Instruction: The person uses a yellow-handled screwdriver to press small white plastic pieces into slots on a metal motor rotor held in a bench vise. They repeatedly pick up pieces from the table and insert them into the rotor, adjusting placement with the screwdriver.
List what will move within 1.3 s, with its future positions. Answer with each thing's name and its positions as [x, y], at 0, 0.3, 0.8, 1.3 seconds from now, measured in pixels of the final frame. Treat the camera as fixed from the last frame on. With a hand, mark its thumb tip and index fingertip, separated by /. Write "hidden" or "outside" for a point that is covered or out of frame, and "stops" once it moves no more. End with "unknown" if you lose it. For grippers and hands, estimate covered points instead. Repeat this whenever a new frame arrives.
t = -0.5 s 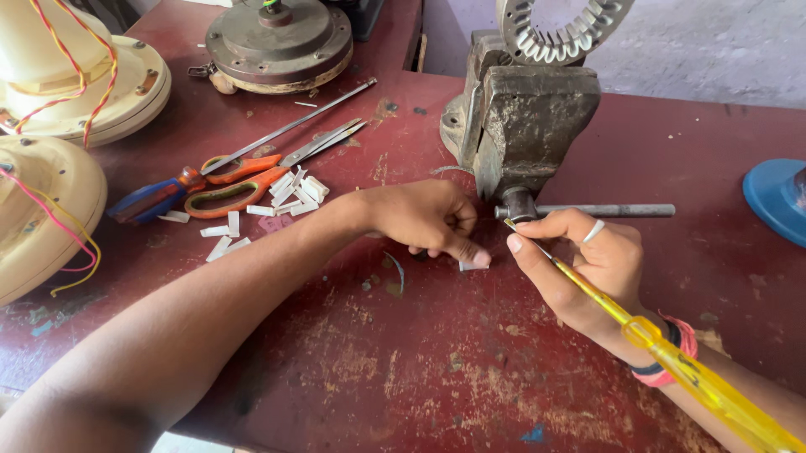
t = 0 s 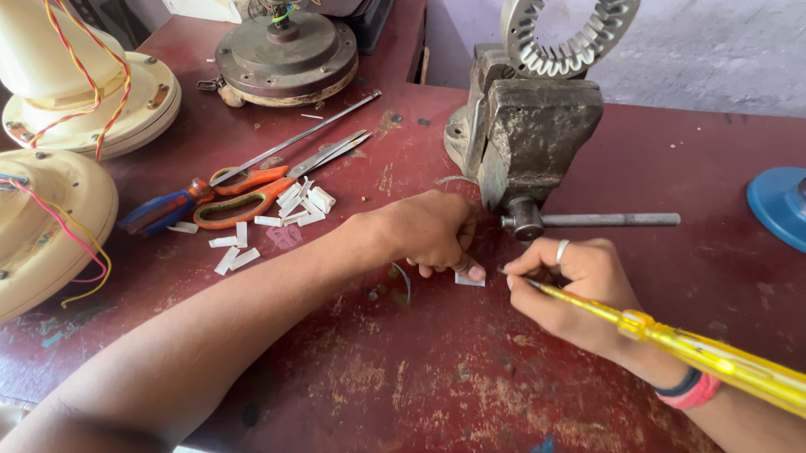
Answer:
yellow-handled screwdriver: [655, 332] [636, 368] [638, 347] [637, 356]
right hand: [512, 280]/[515, 276] [510, 303]/[516, 295] [504, 306]/[504, 296] [504, 305]/[505, 299]

